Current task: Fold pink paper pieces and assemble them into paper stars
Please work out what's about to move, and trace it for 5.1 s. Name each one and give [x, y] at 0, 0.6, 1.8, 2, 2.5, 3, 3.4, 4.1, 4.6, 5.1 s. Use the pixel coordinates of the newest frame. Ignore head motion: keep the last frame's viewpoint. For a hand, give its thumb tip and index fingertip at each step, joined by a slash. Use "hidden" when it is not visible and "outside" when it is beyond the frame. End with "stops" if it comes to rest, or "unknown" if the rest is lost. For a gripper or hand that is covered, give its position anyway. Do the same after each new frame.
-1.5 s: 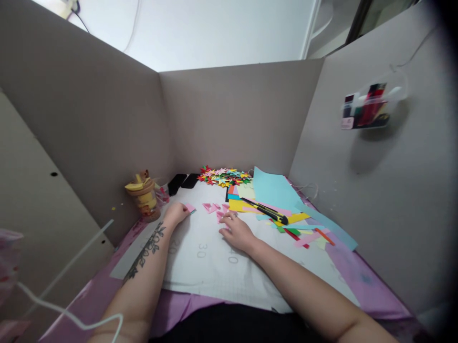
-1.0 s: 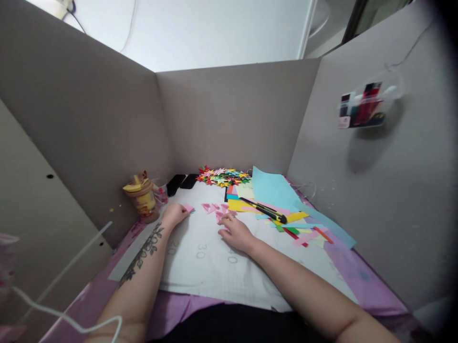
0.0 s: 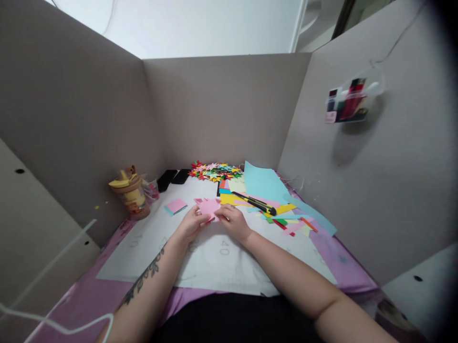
pink paper square: [209, 209] [212, 215] stops
left hand: [212, 215]/[209, 206] [215, 215]/[213, 207] [220, 223]/[217, 221] [220, 222]/[217, 221] [221, 220]/[218, 221] [221, 221]/[218, 221] [220, 222]/[218, 220] [220, 221]/[218, 221] [220, 221]/[218, 221] [220, 220]/[219, 217]
right hand: [219, 215]/[213, 216] [219, 211]/[220, 212] [219, 211]/[223, 207] stops

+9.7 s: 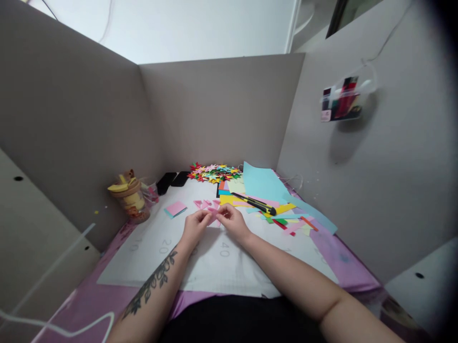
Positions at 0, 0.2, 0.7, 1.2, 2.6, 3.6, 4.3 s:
right hand: [218, 214]/[219, 214] [217, 214]/[219, 214] [219, 214]/[221, 217] [219, 214]/[222, 215] [219, 213]/[215, 211] [219, 212]/[224, 203] [217, 214]/[221, 208]

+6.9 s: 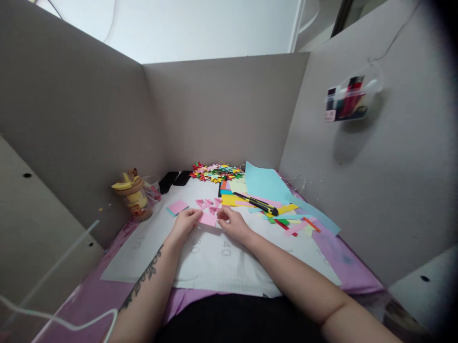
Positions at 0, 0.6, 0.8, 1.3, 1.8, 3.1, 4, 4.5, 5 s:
pink paper square: [208, 218] [213, 224] [215, 227] [207, 227] [211, 230] stops
left hand: [203, 211]/[202, 215] [205, 210]/[209, 210] [212, 221]/[212, 212] [201, 223]/[202, 211] [203, 246]/[215, 242] [204, 248]/[214, 247] [201, 226]/[207, 222] [205, 238]/[214, 235] [211, 246]/[219, 242]
right hand: [221, 220]/[216, 217] [220, 218]/[219, 222] [220, 219]/[217, 217] [214, 231]/[211, 235] [220, 234]/[218, 239] [215, 225]/[211, 219] [220, 226]/[208, 224] [215, 235]/[213, 235] [220, 236]/[219, 238]

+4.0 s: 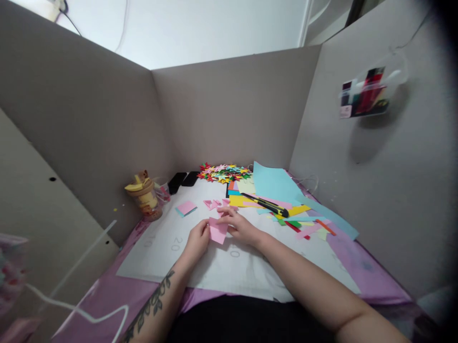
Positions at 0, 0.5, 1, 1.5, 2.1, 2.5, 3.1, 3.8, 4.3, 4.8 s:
left hand: [210, 227]/[215, 223] [214, 239]/[222, 236] [220, 247]/[227, 243] [217, 247]/[225, 243] [218, 246]/[225, 240] [220, 248]/[225, 244] [219, 246]/[225, 242] [217, 242]/[223, 241] [221, 244]/[229, 241] [223, 246]/[229, 243]
right hand: [228, 227]/[216, 225] [224, 236]/[221, 236] [229, 237]/[227, 239] [226, 230]/[227, 232] [227, 230]/[228, 231] [226, 232]/[227, 231] [234, 233]/[227, 237] [227, 231]/[224, 232] stops

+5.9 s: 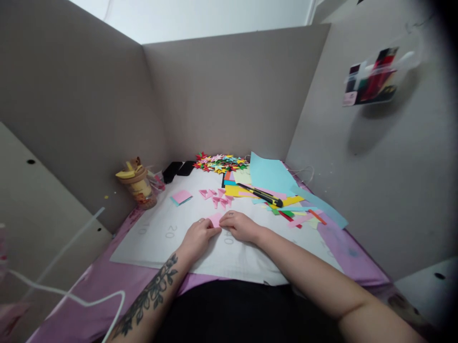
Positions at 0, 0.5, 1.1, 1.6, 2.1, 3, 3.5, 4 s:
left hand: [215, 233]/[222, 231] [212, 224]/[213, 228] [212, 222]/[212, 225] [213, 221]/[211, 225] [207, 222]/[210, 217] [201, 217]/[207, 214] [212, 213]/[208, 213] [207, 214]/[208, 214]
right hand: [227, 226]/[218, 229] [226, 232]/[219, 233] [227, 231]/[219, 234] [229, 231]/[219, 234] [222, 232]/[209, 229] [227, 224]/[219, 225] [212, 212]/[211, 202] [220, 205]/[219, 200]

